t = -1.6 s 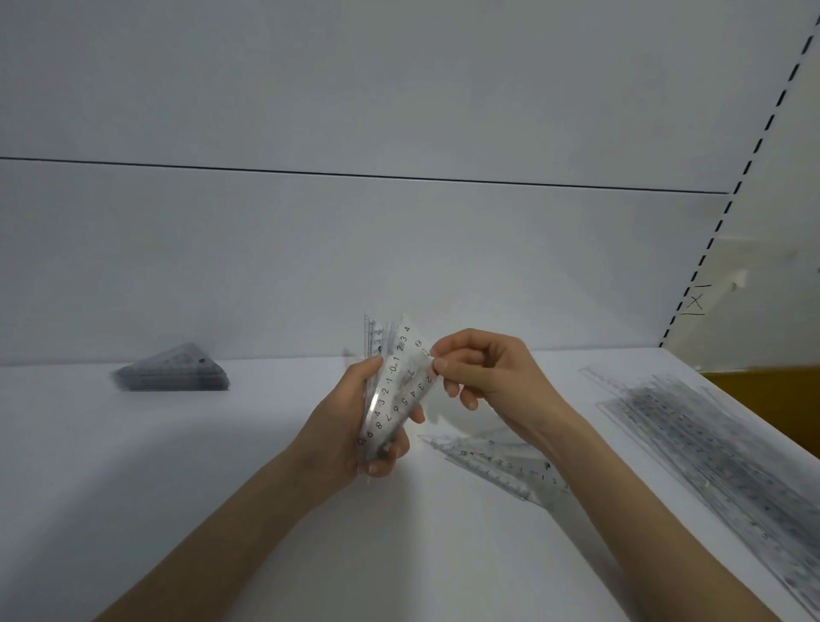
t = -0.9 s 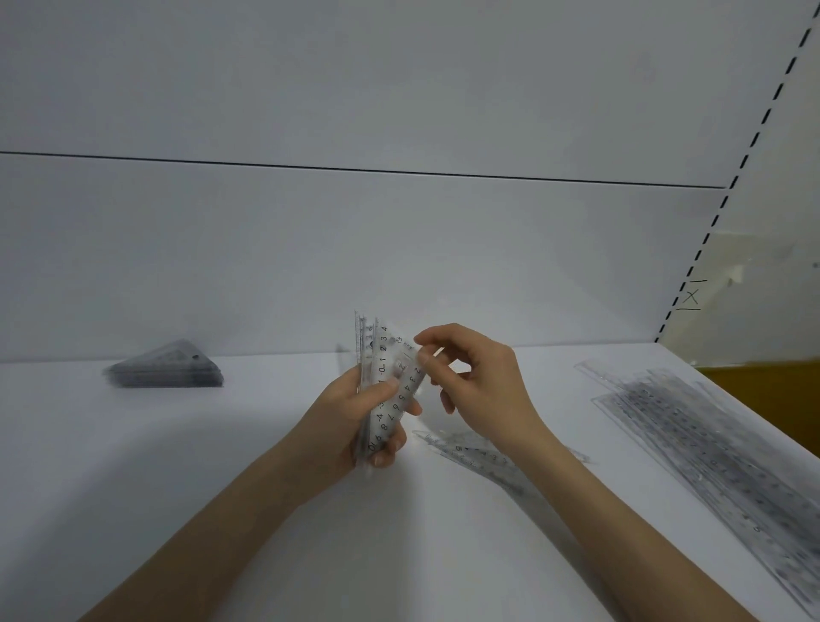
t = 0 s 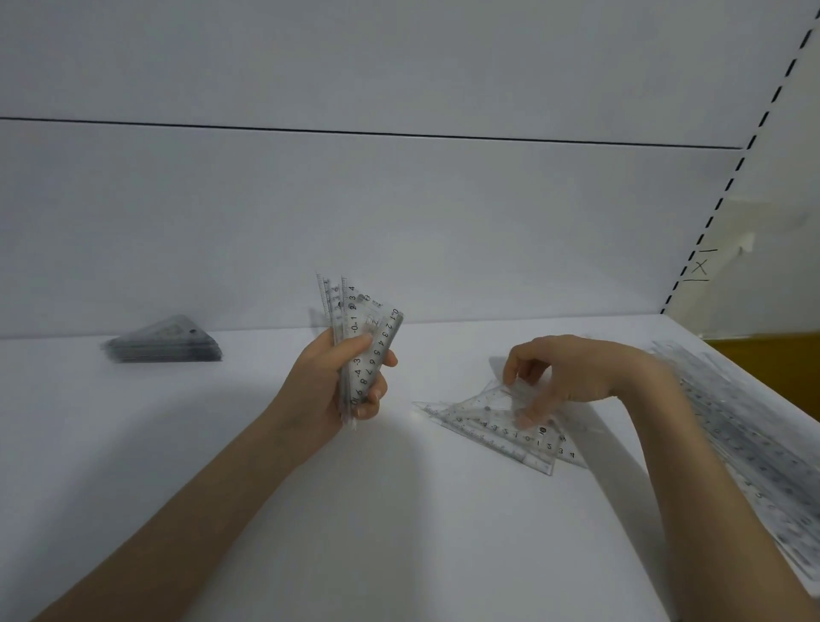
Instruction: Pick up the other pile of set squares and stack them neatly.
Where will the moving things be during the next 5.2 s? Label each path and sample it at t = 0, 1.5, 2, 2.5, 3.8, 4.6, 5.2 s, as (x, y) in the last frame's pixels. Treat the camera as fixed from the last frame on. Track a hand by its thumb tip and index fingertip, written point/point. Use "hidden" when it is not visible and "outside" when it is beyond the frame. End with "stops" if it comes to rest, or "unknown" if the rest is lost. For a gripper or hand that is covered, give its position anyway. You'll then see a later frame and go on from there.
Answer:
stack of clear set squares: (359, 341) (377, 351) (356, 337) (361, 338) (415, 369) (427, 360) (421, 361)
clear set square: (502, 417) (395, 356) hidden hidden hidden hidden hidden
clear set square: hidden hidden (486, 412) (473, 394) (427, 358) hidden hidden
left hand: (379, 336)/(388, 332) (391, 328)/(414, 344) (376, 333)/(386, 332) (374, 335)/(389, 334) (439, 397)/(443, 370) (461, 374)/(451, 348) (454, 373)/(443, 346)
right hand: (514, 430)/(504, 387) (417, 331)/(419, 317) (508, 421)/(506, 394) (510, 371)/(512, 367) (432, 298)/(453, 307) (549, 449)/(518, 379) (544, 389)/(516, 383)

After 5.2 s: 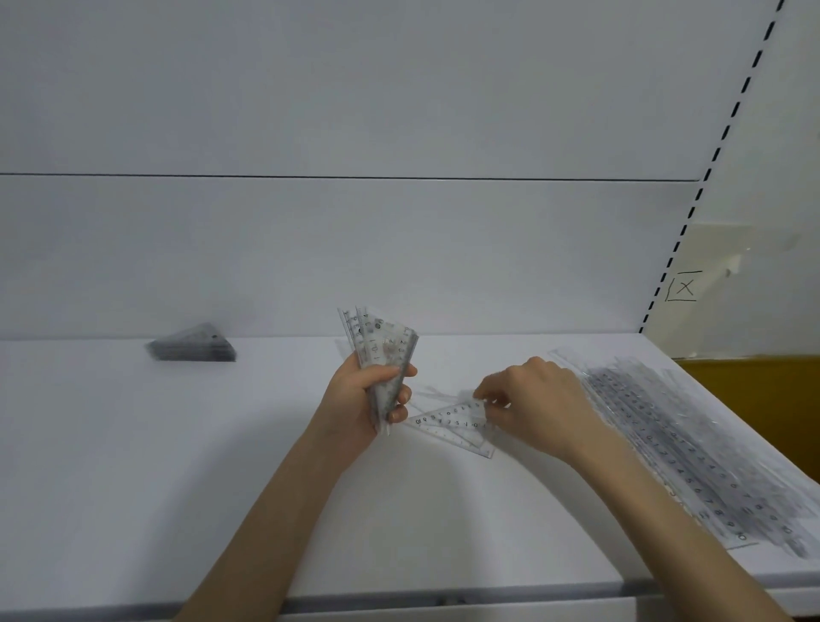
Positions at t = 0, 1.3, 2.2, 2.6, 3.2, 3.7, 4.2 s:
stack of clear set squares: (381, 363) (373, 353) (378, 357) (380, 359) (374, 357) (366, 353) (372, 359)
clear set square: (466, 414) (467, 414) (429, 364) (394, 355) hidden hidden hidden
clear set square with bold numbers: (459, 418) (459, 418) (459, 418) (459, 418) (469, 416) (430, 378) (385, 328)
left hand: (404, 373)/(404, 352) (393, 369)/(397, 339) (387, 339)/(412, 344) (408, 372)/(407, 347) (394, 364)/(399, 345) (387, 364)/(381, 336) (382, 344)/(399, 338)
right hand: (491, 391)/(471, 386) (476, 436)/(467, 392) (440, 324)/(423, 326) (385, 334)/(371, 306) (494, 434)/(472, 396) (482, 382)/(442, 344) (411, 308)/(426, 330)

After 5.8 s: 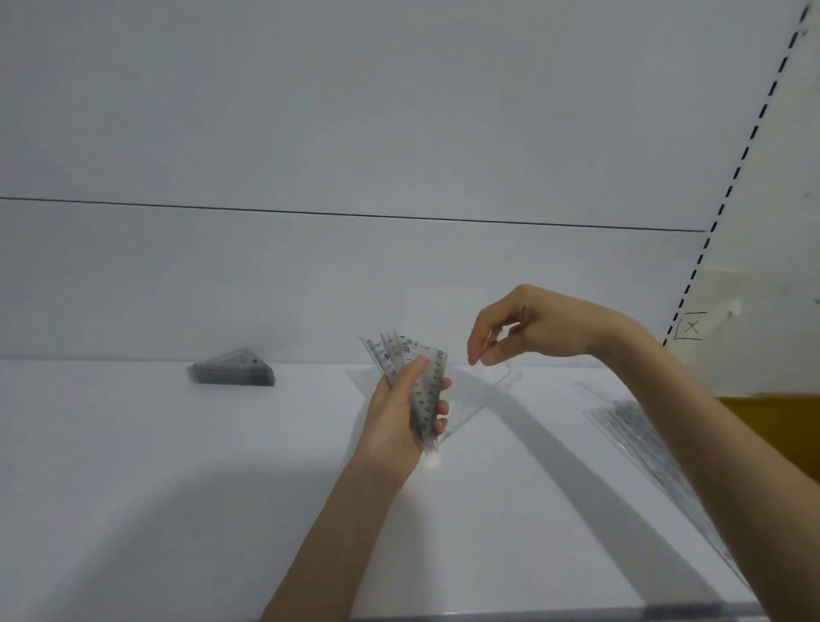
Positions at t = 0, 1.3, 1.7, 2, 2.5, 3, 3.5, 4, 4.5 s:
stack of clear set squares: (416, 382) (338, 387) (345, 426) (357, 437) (360, 441) (366, 440) (355, 434) stops
left hand: (427, 359)/(435, 361) (396, 413)/(368, 395) (309, 456)/(302, 392) (342, 474)/(356, 396) (340, 465)/(366, 427) (335, 462)/(355, 425) (328, 474)/(315, 425) (322, 453)/(319, 428) (314, 453)/(309, 422)
right hand: (479, 363)/(471, 360) (324, 403)/(352, 394) (351, 455)/(360, 421) (356, 468)/(360, 424) (398, 447)/(398, 433) (418, 439)/(415, 435) (365, 459)/(367, 419) (359, 454)/(365, 427) (383, 451)/(390, 430)

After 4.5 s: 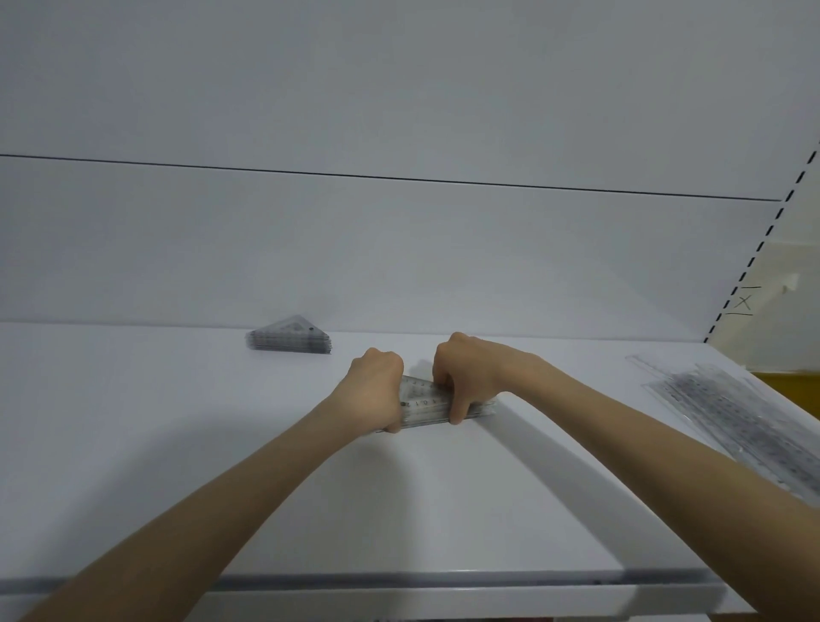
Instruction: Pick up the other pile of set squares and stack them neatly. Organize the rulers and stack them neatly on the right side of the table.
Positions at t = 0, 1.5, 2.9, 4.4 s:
stack of clear set squares: (427, 403) (397, 336) (395, 334) (417, 338)
pile of clear rulers: (743, 423) (743, 423) (743, 423) (743, 464)
left hand: (386, 419)/(386, 389) (363, 347)/(368, 329) (367, 350)/(370, 317) (799, 466)/(740, 398)
right hand: (452, 419)/(457, 399) (421, 354)/(431, 336) (418, 351)/(416, 331) (777, 422)/(770, 397)

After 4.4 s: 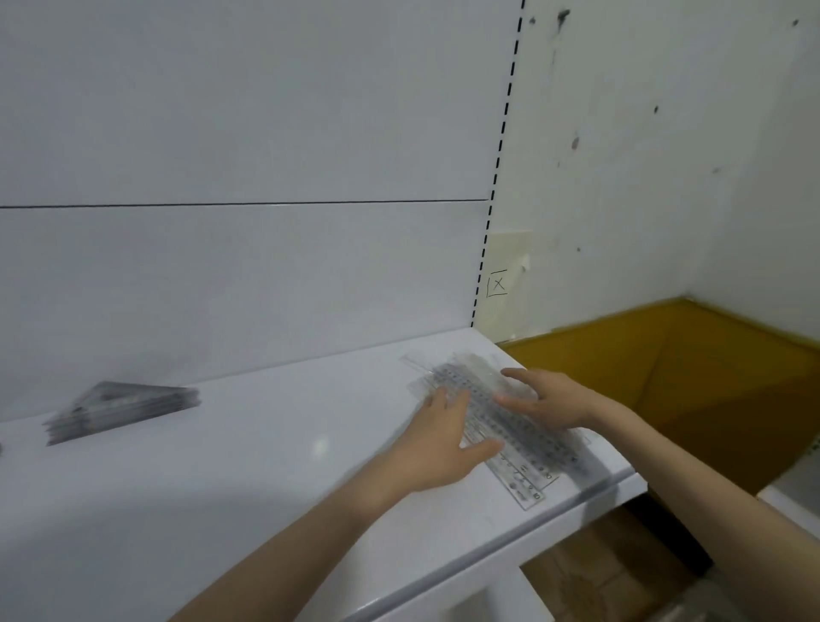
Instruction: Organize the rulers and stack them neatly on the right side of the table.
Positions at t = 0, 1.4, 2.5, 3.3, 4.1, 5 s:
pile of clear rulers: (506, 427) (362, 457) (357, 471) stops
clear stencil ruler: hidden hidden (369, 386) (312, 333) (292, 353) (278, 348)
clear stencil ruler: hidden hidden hidden hidden (415, 446) (380, 326)
left hand: (500, 436)/(467, 382) (368, 481)/(357, 417) (328, 404)/(330, 403) (327, 359)/(349, 369) (302, 367)/(315, 371) (293, 360)/(315, 353)
right hand: (489, 398)/(499, 370) (352, 420)/(374, 396) (379, 393)/(405, 401) (318, 345)/(331, 357) (392, 417)/(403, 423) (396, 377)/(400, 380)

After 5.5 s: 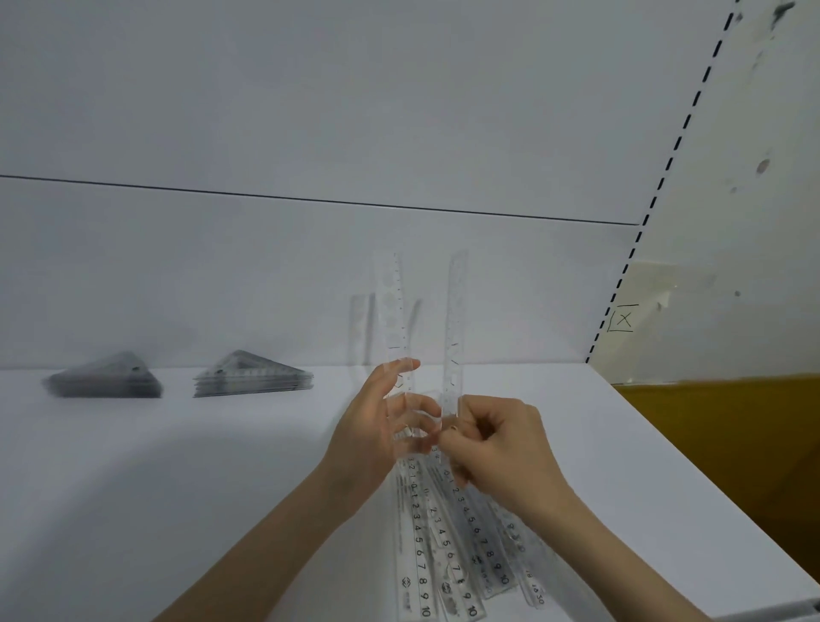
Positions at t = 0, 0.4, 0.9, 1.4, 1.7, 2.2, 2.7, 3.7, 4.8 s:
clear stencil ruler: (397, 349) (386, 337) (373, 343) (392, 350) (398, 356) (406, 358) (417, 364) (390, 361) (404, 367)
clear stencil ruler: (455, 344) (396, 338) (375, 343) hidden hidden hidden hidden hidden hidden
clear stencil ruler: (549, 538) (549, 538) (549, 538) (549, 538) (551, 513) (481, 411) (440, 372) hidden hidden
clear stencil ruler: hidden hidden hidden hidden hidden hidden hidden (485, 476) (438, 373)
left hand: (407, 378)/(429, 367) (406, 376)/(431, 366) (389, 366)/(410, 354) (398, 384)/(415, 375) (400, 373)/(422, 375) (407, 380)/(431, 382) (415, 378)/(444, 386) (392, 373)/(419, 385) (403, 376)/(436, 399)
right hand: (439, 443)/(479, 453) (384, 405)/(396, 421) (466, 395)/(471, 421) (471, 448)/(490, 443) (498, 450)/(514, 455) (483, 353)/(505, 369) (440, 338)/(443, 321) (428, 413)/(467, 417) (444, 368)/(444, 375)

